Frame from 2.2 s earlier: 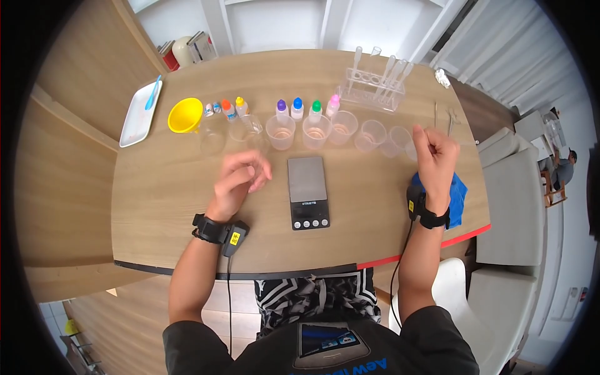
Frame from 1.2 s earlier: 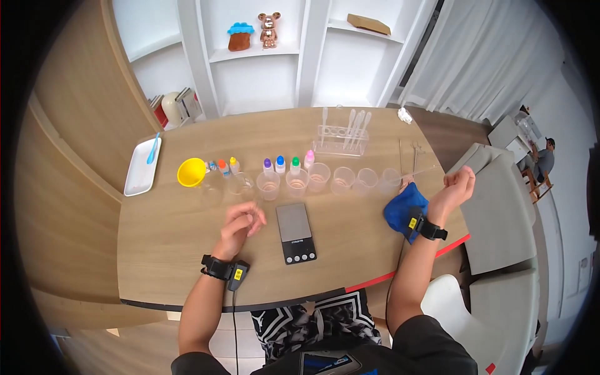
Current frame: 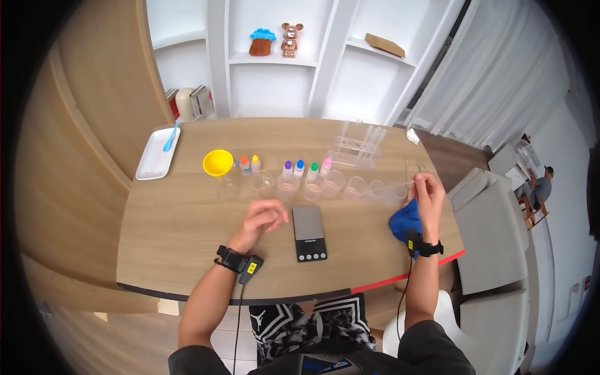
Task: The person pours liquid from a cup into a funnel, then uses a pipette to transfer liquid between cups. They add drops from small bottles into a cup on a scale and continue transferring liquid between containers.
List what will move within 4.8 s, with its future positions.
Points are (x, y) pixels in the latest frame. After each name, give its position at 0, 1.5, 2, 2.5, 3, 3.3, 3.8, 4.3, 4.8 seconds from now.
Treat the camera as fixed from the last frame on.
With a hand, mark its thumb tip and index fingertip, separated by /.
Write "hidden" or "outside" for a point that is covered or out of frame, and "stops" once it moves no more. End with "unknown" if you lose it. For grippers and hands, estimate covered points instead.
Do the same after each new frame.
clear test tube: (277, 206) (346, 203) (345, 214) (346, 216) (336, 220) stops
small glass beaker: (262, 183) (262, 183) (261, 185) (289, 187) (326, 200) (329, 202) (330, 200) stops
left hand: (276, 214)/(284, 221) (266, 202)/(266, 183) (269, 197)/(256, 170) (293, 206)/(287, 174) (319, 219)/(328, 181) (321, 219)/(332, 183) (322, 218)/(339, 182) (321, 216)/(343, 183) (322, 216)/(345, 184)
right hand: (418, 175)/(413, 179) (351, 199)/(345, 204) (343, 206)/(339, 212) (340, 214)/(337, 214) (335, 222)/(335, 219) stops

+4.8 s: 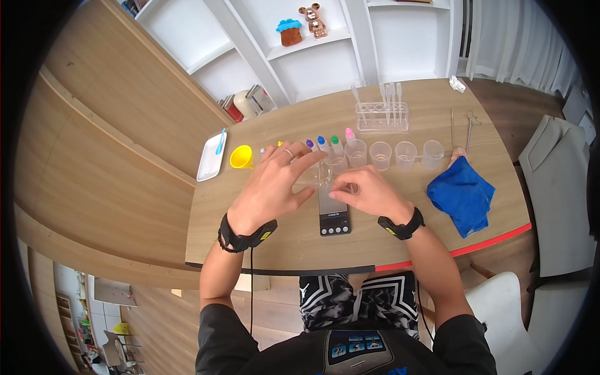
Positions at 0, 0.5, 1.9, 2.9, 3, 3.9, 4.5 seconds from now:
clear test tube: (337, 193) (336, 194) (338, 194) (331, 199) (331, 199) (308, 200) (306, 199)
small glass beaker: (316, 173) (316, 174) (285, 172) stops
left hand: (308, 190)/(323, 154) (308, 190)/(325, 155) (291, 182)/(283, 163) (336, 208)/(343, 189) (338, 204)/(346, 193) (312, 206)/(308, 211) (312, 208)/(307, 212)
right hand: (334, 195)/(340, 191) (334, 195)/(339, 191) (335, 196)/(339, 193) (333, 191)/(330, 188) (331, 192)/(329, 189) (337, 136)/(337, 130) (305, 141)/(303, 135)

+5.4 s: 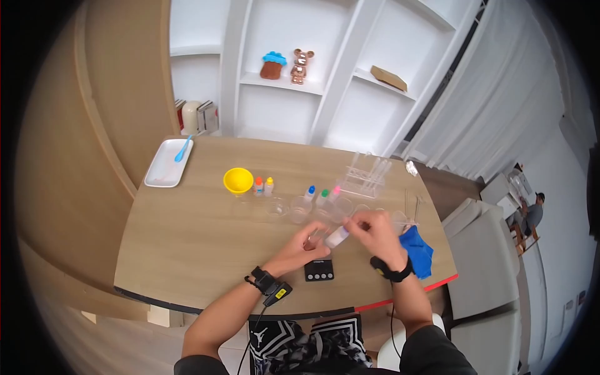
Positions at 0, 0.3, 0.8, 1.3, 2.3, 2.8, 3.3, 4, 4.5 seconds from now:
dropper bottle with purple collar: (337, 237) (333, 244) (334, 246) (335, 246) (334, 243) (361, 234) (361, 239) (362, 239) (347, 244)
purple bottle cap: (348, 228) (349, 236) (352, 238) (352, 239) (356, 249) (357, 255) (357, 255) (357, 255) hidden
left hand: (329, 246)/(329, 239) (330, 250)/(334, 250) (329, 254)/(335, 250) (330, 252)/(336, 250) (328, 249)/(332, 250) (326, 240)/(338, 255) (324, 239)/(336, 262) (326, 242)/(335, 263) (333, 256)/(337, 247)
right hand: (346, 221)/(355, 228) (349, 238)/(351, 235) (352, 246)/(349, 238) (350, 244)/(346, 236) (341, 249)/(341, 235) (358, 243)/(357, 226) (363, 247)/(359, 231) (363, 248)/(360, 231) (344, 251)/(346, 236)

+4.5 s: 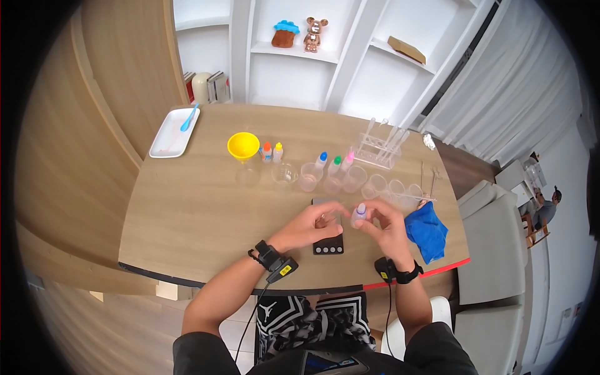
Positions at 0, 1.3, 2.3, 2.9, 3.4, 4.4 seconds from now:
dropper bottle with purple collar: (359, 217) (343, 223) (344, 227) (344, 222) (346, 217) (307, 160)
purple bottle cap: hidden (362, 218) (358, 223) (358, 216) (360, 209) (309, 153)
right hand: (356, 224)/(358, 207) (362, 222)/(361, 214) (359, 222)/(362, 217) (353, 217)/(358, 212) (354, 213)/(356, 204) (318, 154)/(312, 149)

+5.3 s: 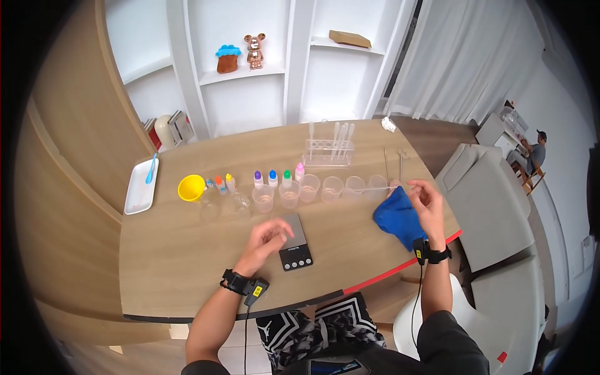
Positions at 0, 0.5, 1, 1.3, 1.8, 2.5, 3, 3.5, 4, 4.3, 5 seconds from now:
clear test tube: (284, 232) (283, 231) (284, 230) (285, 230) (284, 231) (288, 238) (300, 241) stops
glass stirring rod: (374, 188) (375, 189) (375, 190) (374, 190) (380, 184) (345, 215) (320, 232) (313, 240) (314, 239) (312, 240) (309, 241)
left hand: (287, 237)/(290, 236) (285, 237)/(289, 236) (284, 239)/(289, 238) (284, 238)/(288, 238) (284, 239)/(290, 238) (287, 242)/(297, 252) (290, 245)/(300, 257) stops
right hand: (411, 192)/(409, 185) (395, 198)/(395, 185) (390, 193)/(387, 187) (391, 192)/(386, 188) (407, 182)/(403, 178) (394, 202)/(388, 198) (320, 233)/(324, 230) (319, 234)/(322, 233) (321, 235)/(325, 234) (320, 236)/(323, 234) (317, 239)/(319, 237)

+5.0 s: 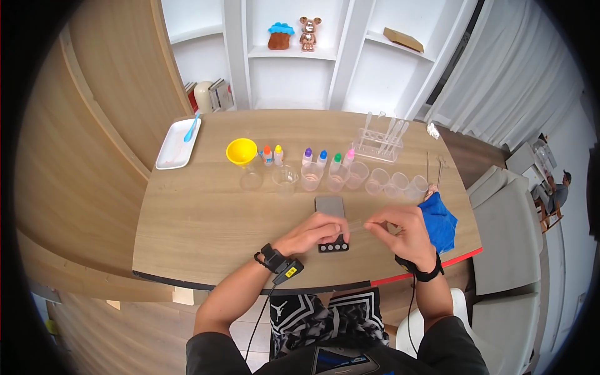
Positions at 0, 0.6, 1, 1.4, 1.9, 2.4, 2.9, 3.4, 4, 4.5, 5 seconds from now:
clear test tube: (346, 228) (346, 227) (347, 227) (347, 227) (343, 226) (344, 225) (344, 223) (343, 224) (338, 219) (317, 197) (317, 195)
glass stirring rod: (352, 227) (353, 225) (354, 224) (375, 219) (448, 175) (416, 180) (409, 182) (407, 182) (407, 183) (392, 186) (392, 186)
translucent plastic cup: (417, 187) (417, 187) (417, 187) (417, 187) (417, 187) (417, 187) (417, 187) (417, 187) (423, 191) (384, 215) (337, 209)
left hand: (340, 229)/(343, 242) (340, 229)/(344, 242) (340, 229)/(343, 242) (340, 229)/(343, 241) (341, 228)/(343, 240) (340, 228)/(343, 241) (337, 229)/(341, 241) (337, 229)/(341, 240) (333, 223)/(338, 235) (312, 193)/(324, 201) (313, 192)/(324, 201)
right hand: (370, 225)/(372, 224) (371, 224)/(374, 223) (371, 224)/(375, 223) (398, 208)/(399, 208) (479, 173)/(473, 172) (436, 179)/(435, 171) (417, 198)/(424, 176) (416, 192)/(418, 186) (419, 197)/(428, 182) (387, 226)/(391, 197) (343, 221)/(339, 188)

